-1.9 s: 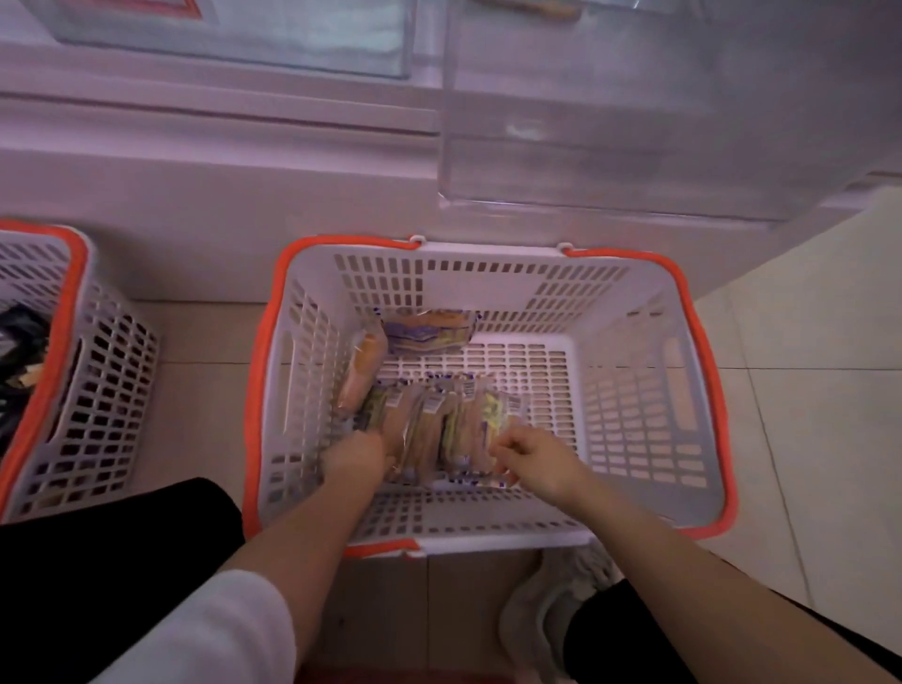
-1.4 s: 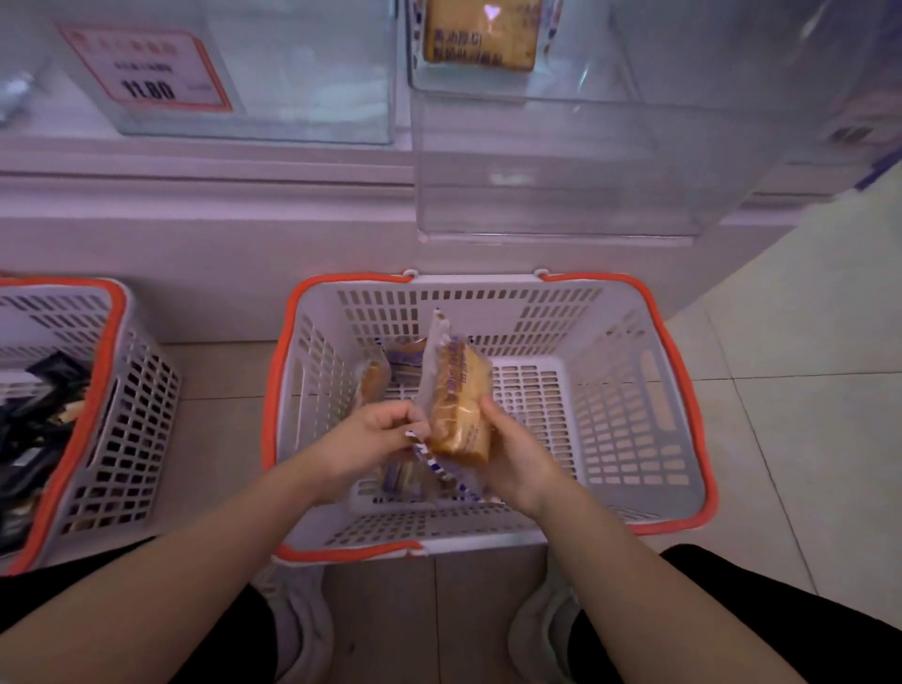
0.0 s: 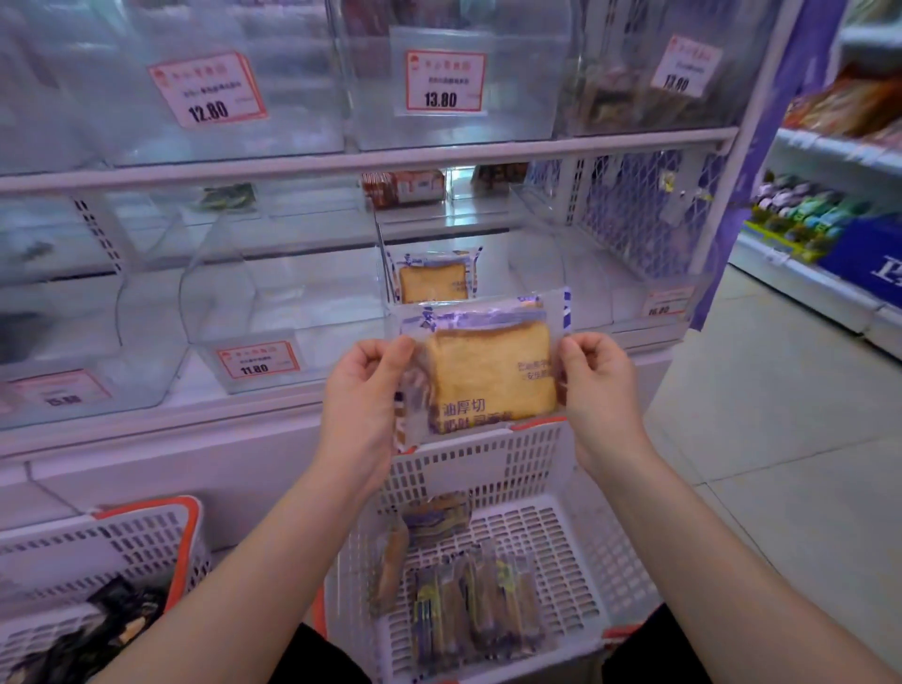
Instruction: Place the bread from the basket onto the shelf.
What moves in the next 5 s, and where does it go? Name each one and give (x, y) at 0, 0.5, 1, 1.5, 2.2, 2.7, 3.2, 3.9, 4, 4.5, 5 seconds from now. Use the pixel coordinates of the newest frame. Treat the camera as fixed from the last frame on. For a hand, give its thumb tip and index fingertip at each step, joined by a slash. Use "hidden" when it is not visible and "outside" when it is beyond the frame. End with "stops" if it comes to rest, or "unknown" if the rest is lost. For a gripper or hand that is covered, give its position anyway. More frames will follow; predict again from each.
wrapped toast slice: (488, 372) (431, 305) (455, 278) (447, 307) (440, 295) stops
wrapped toast slice: (389, 564) (389, 564) (389, 564) (389, 564) (389, 564) (396, 545) (397, 558) (470, 535) (476, 531) (460, 494) (464, 377)
left hand: (405, 339)/(409, 351) (338, 249)/(369, 271) (358, 233)/(381, 246) (411, 287)/(397, 275) (385, 404)/(392, 408) (400, 556)/(395, 530) (391, 570)/(383, 563) (445, 529)/(453, 515) (428, 510)/(424, 475) (468, 489)/(469, 463) (400, 372)/(379, 344)
right hand: (565, 339)/(558, 346) (494, 272)/(491, 281) (485, 256)/(480, 233) (471, 291)/(480, 291) (481, 347)/(483, 355) (488, 581)/(501, 589) (491, 600)/(503, 611) (466, 508)/(457, 503) (478, 503)/(469, 498) (483, 461)/(486, 404) (500, 382)/(500, 370)

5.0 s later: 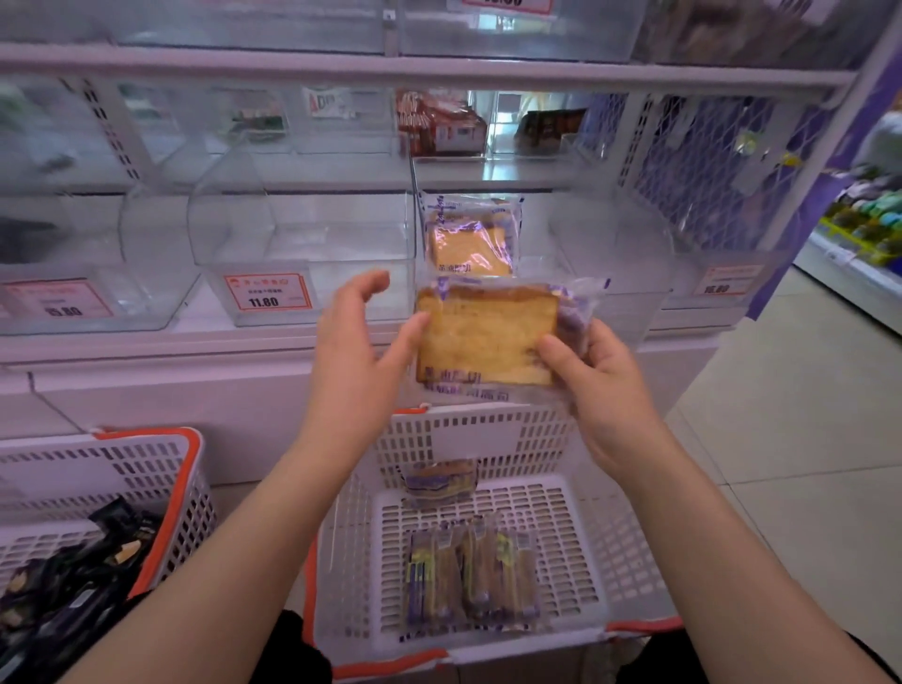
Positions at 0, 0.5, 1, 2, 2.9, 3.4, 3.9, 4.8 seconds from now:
wrapped toast slice: (489, 336) (486, 328) (514, 242) (478, 283) (476, 269) stops
wrapped toast slice: (433, 578) (433, 578) (433, 578) (433, 578) (432, 566) (459, 567) (480, 478) (461, 367)
left hand: (421, 312)/(400, 278) (393, 310)/(396, 319) (404, 191)/(405, 194) (400, 252)/(412, 259) (461, 594)/(438, 599) (449, 567)/(453, 579) (410, 417)/(431, 438) (456, 329)/(438, 310)
right hand: (533, 339)/(536, 324) (578, 321)/(558, 342) (555, 226)/(559, 197) (516, 239)/(514, 232) (517, 569)/(530, 582) (502, 555)/(502, 559) (500, 430)/(495, 428) (519, 346)/(546, 250)

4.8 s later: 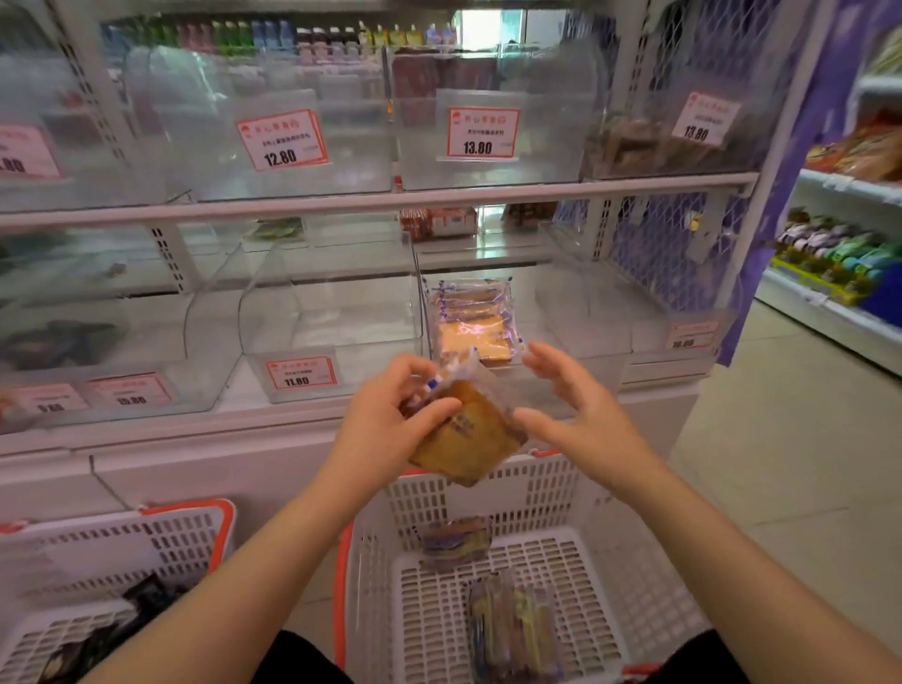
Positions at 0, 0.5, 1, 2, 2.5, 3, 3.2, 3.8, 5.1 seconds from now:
wrapped toast slice: (465, 427) (492, 317) (472, 295) (473, 355) stops
wrapped toast slice: (490, 626) (490, 626) (490, 626) (490, 626) (490, 626) (490, 626) (487, 610) (476, 543) (494, 460)
left hand: (458, 398)/(444, 385) (463, 340)/(437, 293) (453, 260)/(449, 214) (458, 376)/(431, 296) (452, 453)/(431, 422) (459, 620)/(457, 619) (457, 635)/(457, 636) (483, 552)/(472, 534) (437, 415)/(451, 423)
right hand: (508, 408)/(522, 333) (506, 318)/(506, 304) (515, 294)/(507, 265) (500, 351)/(500, 345) (530, 395)/(527, 398) (520, 603)/(531, 608) (503, 620)/(520, 635) (473, 574)/(488, 560) (560, 413)/(554, 418)

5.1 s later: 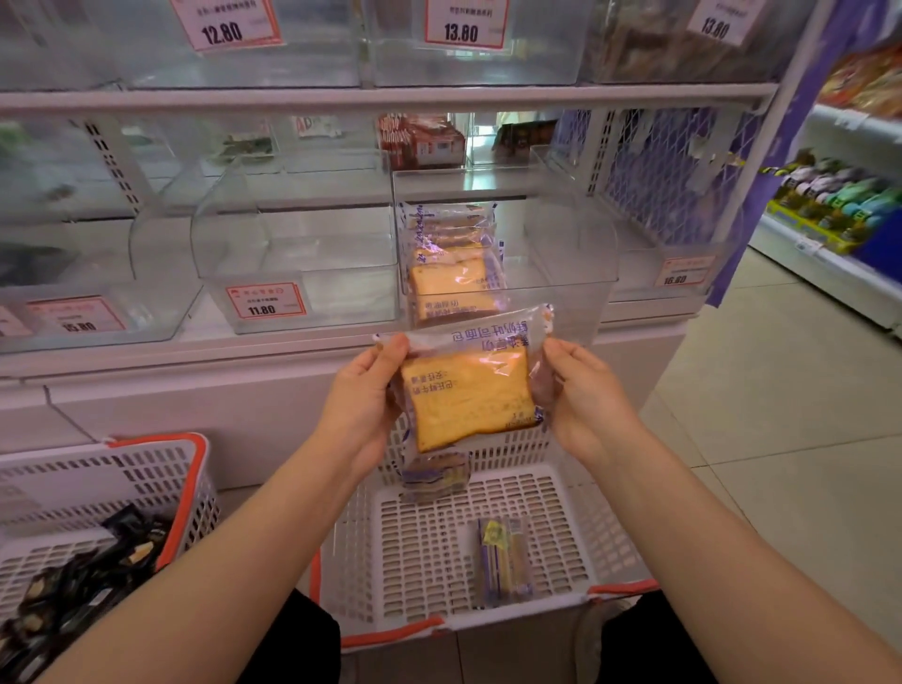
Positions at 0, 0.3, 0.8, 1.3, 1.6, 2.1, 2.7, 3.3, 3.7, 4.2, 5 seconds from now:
wrapped toast slice: (455, 286) (455, 286) (455, 286) (455, 286) (435, 291) (468, 252) hidden hidden hidden hidden (465, 268)
wrapped toast slice: (469, 391) (500, 351) (487, 163) (531, 247) (503, 294) (460, 302) (470, 304) stops
wrapped toast slice: (502, 560) (502, 560) (502, 560) (502, 560) (502, 560) (502, 560) (502, 560) (497, 553) (504, 564) (467, 527) (493, 439)
left hand: (408, 340)/(424, 350) (459, 333)/(462, 292) (445, 169)/(440, 153) (443, 198)/(451, 180) (468, 255)/(469, 249) (484, 249)/(471, 241) (490, 272)/(502, 250) (435, 509)/(428, 512) (432, 550)/(433, 557) (440, 513)/(439, 529) (426, 412)/(432, 426)
right hand: (542, 343)/(535, 346) (510, 272)/(511, 277) (538, 187)/(581, 177) (541, 253)/(551, 236) (521, 300)/(535, 290) (491, 290)/(503, 281) (510, 288)/(499, 285) (497, 557)/(512, 561) (516, 569)/(526, 565) (479, 516)/(486, 527) (518, 432)/(511, 424)

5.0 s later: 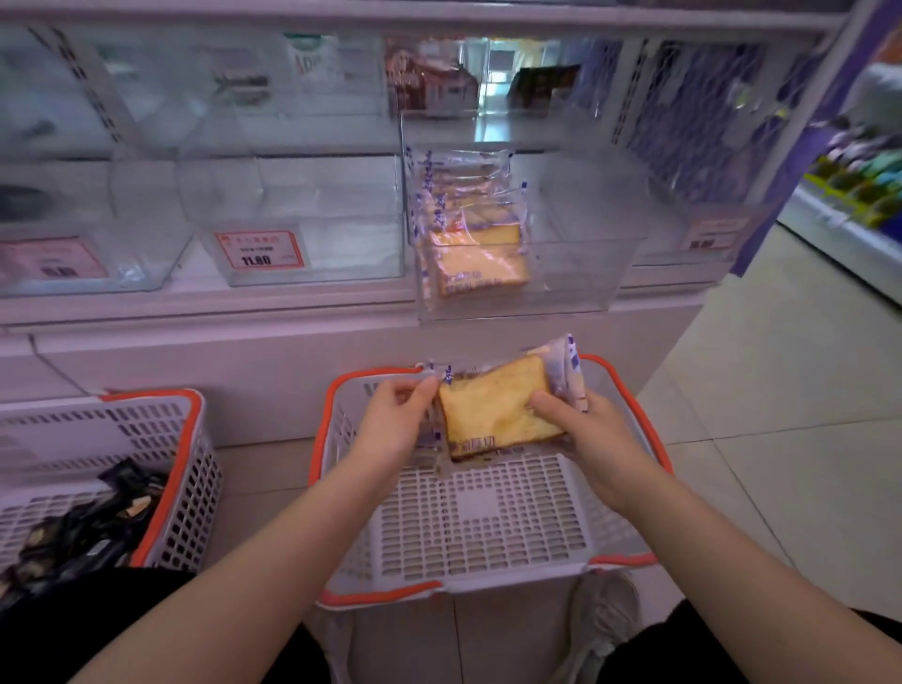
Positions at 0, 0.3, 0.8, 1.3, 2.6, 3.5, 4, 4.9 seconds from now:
wrapped toast slice: (499, 406) (499, 367) (492, 303) (529, 143) (467, 255) (477, 265) stops
wrapped toast slice: (424, 444) (424, 444) (424, 444) (424, 444) (424, 444) (424, 444) (435, 438) (444, 468)
left hand: (429, 375)/(435, 390) (428, 341)/(446, 357) (395, 272)/(430, 281) (444, 114)/(482, 110) (474, 258)/(474, 207) (449, 386)/(451, 383) (390, 492)/(386, 499) (418, 463)/(423, 460)
right hand: (527, 399)/(520, 391) (532, 363)/(518, 364) (578, 280)/(568, 313) (540, 214)/(553, 156) (500, 263)/(511, 254) (483, 436)/(484, 432) (464, 452)/(458, 429) (462, 494)/(462, 461)

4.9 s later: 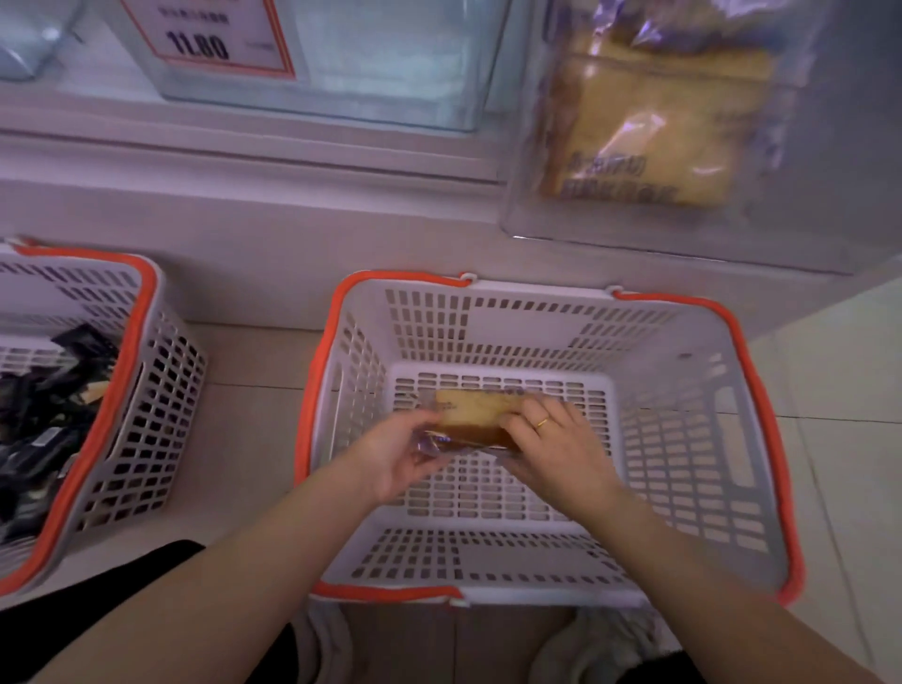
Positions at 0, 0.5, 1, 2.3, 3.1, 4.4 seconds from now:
wrapped toast slice: (653, 127) (653, 127) (653, 127) (653, 127) (608, 67) outside
wrapped toast slice: (475, 419) (544, 408) (663, 429) outside outside (634, 134)
left hand: (445, 418)/(451, 412) (474, 400)/(484, 385) (524, 316)/(526, 351) outside outside (665, 5)/outside
right hand: (497, 466)/(504, 425) (605, 426)/(618, 435) (830, 394)/(748, 336) outside outside outside

